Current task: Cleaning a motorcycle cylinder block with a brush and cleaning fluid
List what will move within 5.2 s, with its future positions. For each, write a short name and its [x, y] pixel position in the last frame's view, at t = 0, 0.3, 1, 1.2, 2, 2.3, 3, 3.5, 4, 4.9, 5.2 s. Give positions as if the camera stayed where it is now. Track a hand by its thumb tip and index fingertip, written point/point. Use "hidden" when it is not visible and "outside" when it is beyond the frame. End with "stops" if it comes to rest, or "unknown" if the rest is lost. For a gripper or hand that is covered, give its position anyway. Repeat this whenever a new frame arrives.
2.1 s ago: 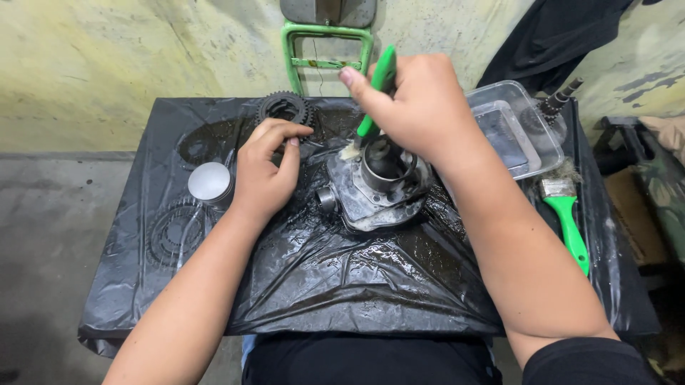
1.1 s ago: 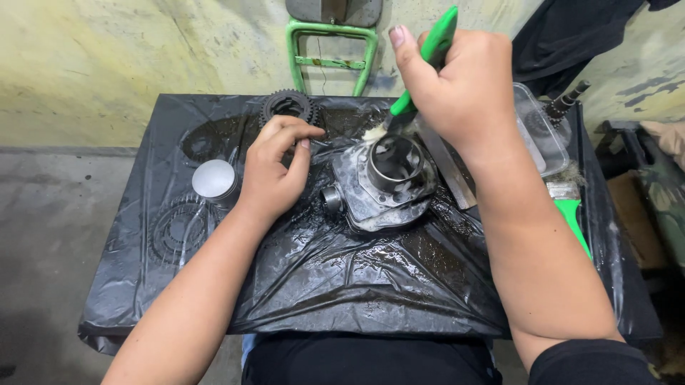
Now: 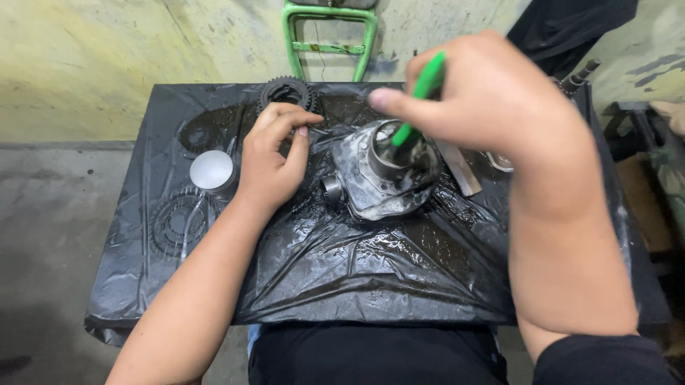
green-handled paintbrush: [414, 112] [404, 127] [412, 108] [428, 98] [467, 76] [484, 72] [405, 108] [414, 102] [411, 104] [423, 94] [410, 91]
right hand: [374, 100]/[424, 128] [375, 117]/[433, 130] [391, 90]/[418, 95] [413, 72]/[436, 87] [467, 94]/[438, 68] [473, 77]/[452, 70] [382, 88]/[427, 122] [395, 90]/[406, 116] [393, 91]/[399, 115] [404, 76]/[435, 101] [384, 76]/[400, 111]

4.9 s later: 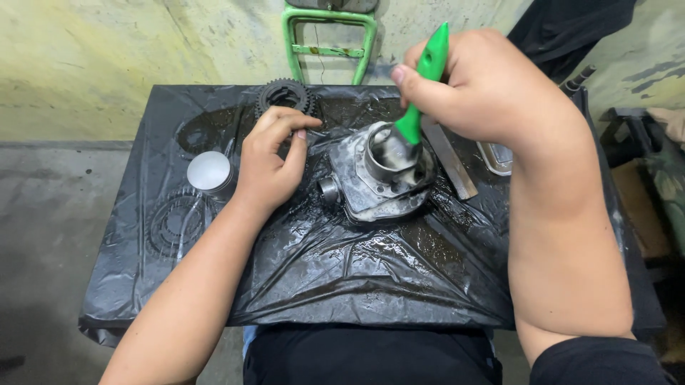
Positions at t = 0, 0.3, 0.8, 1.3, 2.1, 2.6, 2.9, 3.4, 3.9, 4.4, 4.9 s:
green-handled paintbrush: [420, 96] [406, 93] [411, 104] [419, 101] [410, 95] [415, 96] [413, 88] [417, 94] [427, 92] [447, 65] [399, 81]
right hand: [401, 79]/[431, 104] [381, 79]/[397, 113] [390, 92]/[399, 119] [400, 89]/[406, 114] [386, 79]/[398, 109] [391, 81]/[404, 114] [389, 65]/[400, 97] [393, 74]/[404, 106] [409, 67]/[416, 104] [444, 14]/[439, 55] [387, 42]/[388, 81]

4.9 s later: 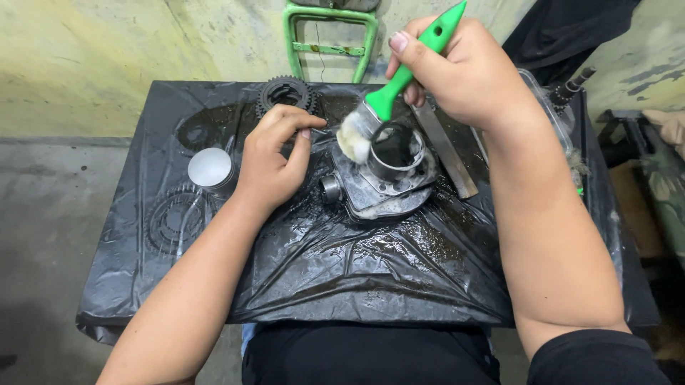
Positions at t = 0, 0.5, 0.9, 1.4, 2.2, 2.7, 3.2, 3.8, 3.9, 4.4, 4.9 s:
green-handled paintbrush: [402, 77] [428, 77] [422, 86] [414, 89] [444, 75] [425, 85] [415, 95] [438, 90] [445, 76] [439, 80] [439, 79]
right hand: [392, 38]/[392, 77] [413, 42]/[415, 74] [406, 56]/[426, 91] [395, 64]/[405, 96] [438, 40]/[437, 73] [406, 60]/[409, 87] [393, 70]/[403, 103] [420, 61]/[425, 98] [434, 42]/[435, 77] [425, 50]/[429, 85] [425, 44]/[428, 81]

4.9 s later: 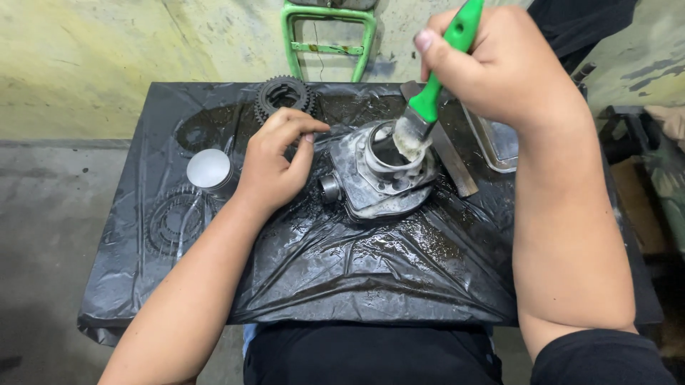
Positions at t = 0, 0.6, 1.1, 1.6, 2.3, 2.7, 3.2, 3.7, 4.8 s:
green-handled paintbrush: [438, 78] [434, 79] [453, 50] [393, 124] [430, 72] [397, 109] [452, 74] [405, 81] [414, 91]
right hand: [423, 43]/[427, 80] [423, 39]/[428, 81] outside/[448, 39] [365, 105]/[412, 130] [417, 54]/[430, 74] [385, 85]/[384, 107] [447, 27]/[457, 61] [388, 49]/[392, 70] [395, 60]/[414, 92]

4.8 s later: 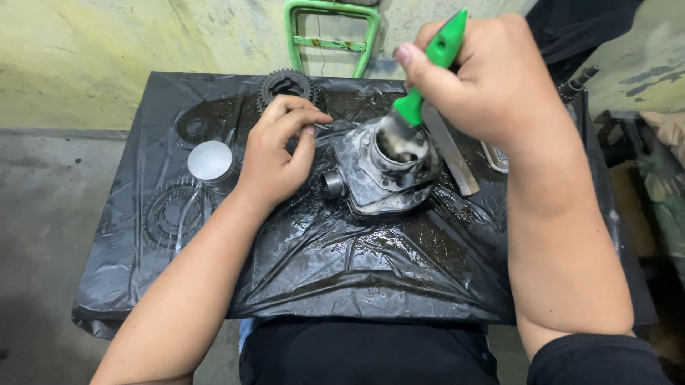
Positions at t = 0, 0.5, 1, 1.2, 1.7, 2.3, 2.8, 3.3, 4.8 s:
green-handled paintbrush: [423, 86] [419, 85] [418, 97] [440, 89] [451, 78] [434, 82] [433, 91] [434, 93] [423, 99]
right hand: [405, 54]/[422, 87] [402, 51]/[423, 86] [393, 82]/[426, 113] [423, 63]/[430, 98] [440, 43]/[442, 75] [416, 55]/[415, 84] [416, 67]/[418, 94] [413, 74]/[418, 97] [404, 75]/[415, 103]

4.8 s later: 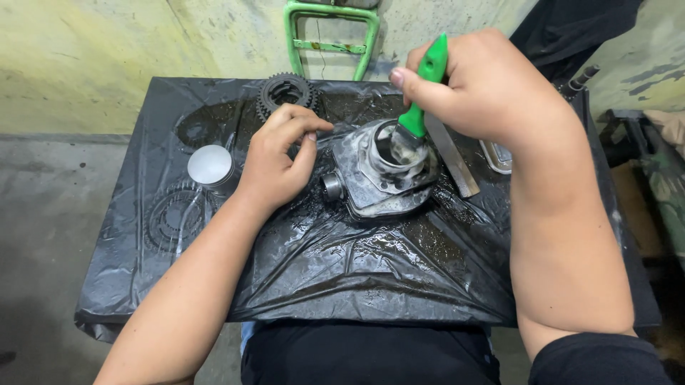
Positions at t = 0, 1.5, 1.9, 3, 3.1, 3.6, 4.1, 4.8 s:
green-handled paintbrush: [420, 102] [418, 93] [448, 74] [471, 115] [463, 113] [452, 115] [455, 76] [414, 104]
right hand: [400, 78]/[412, 106] [397, 65]/[403, 100] [432, 42]/[430, 72] [446, 88]/[462, 129] [438, 89]/[459, 130] [428, 94]/[439, 122] [446, 40]/[448, 65] [390, 86]/[421, 115]

